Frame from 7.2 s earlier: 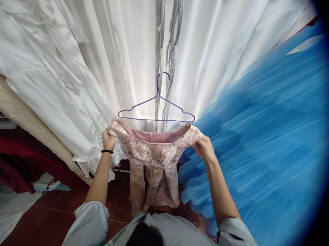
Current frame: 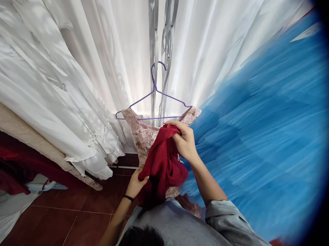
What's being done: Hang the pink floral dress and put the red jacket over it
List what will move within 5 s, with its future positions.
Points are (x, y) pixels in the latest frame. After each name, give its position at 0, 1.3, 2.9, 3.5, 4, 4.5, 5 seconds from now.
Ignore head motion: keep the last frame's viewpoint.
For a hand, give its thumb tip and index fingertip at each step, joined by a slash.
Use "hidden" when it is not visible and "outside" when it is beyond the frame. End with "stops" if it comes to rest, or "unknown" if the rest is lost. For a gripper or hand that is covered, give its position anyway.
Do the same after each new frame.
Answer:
red jacket: (163, 164) (86, 164) (138, 127) (127, 137) (127, 134) (143, 130) (154, 128)
left hand: (148, 177)/(147, 172) (70, 122)/(64, 130) (133, 109)/(130, 105) (133, 105)/(122, 113) (129, 103)/(118, 111) (131, 105)/(125, 111) (138, 108)/(131, 111)
right hand: (173, 133)/(164, 124) (170, 98)/(174, 105) (171, 102)/(172, 109) (145, 133)/(140, 123) unknown

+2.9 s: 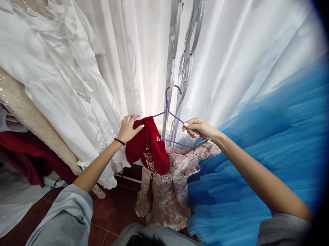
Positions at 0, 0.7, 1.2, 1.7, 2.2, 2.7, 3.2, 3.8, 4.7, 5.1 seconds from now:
red jacket: (147, 145) (133, 154) (134, 152) (151, 149) (162, 148) (163, 149) (162, 148) (165, 157) (164, 149) (162, 152)
left hand: (144, 126)/(141, 120) (143, 123)/(132, 130) (140, 121)/(129, 126) (142, 122)/(136, 127) (148, 125)/(142, 127) (148, 128)/(142, 125) (156, 136)/(159, 140) (162, 126)/(162, 128) (134, 125)/(134, 121) (131, 128)/(132, 129)
right hand: (183, 125)/(184, 132) (153, 152)/(149, 140) unknown

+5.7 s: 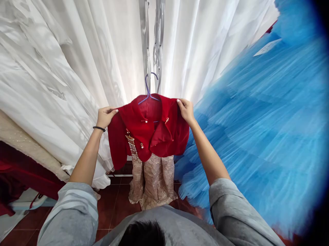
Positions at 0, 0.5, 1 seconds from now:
left hand: (119, 109)/(118, 111) (133, 117)/(139, 110) (145, 112)/(147, 115)
right hand: (176, 99)/(173, 103) (168, 117)/(159, 112) (147, 120)/(144, 122)

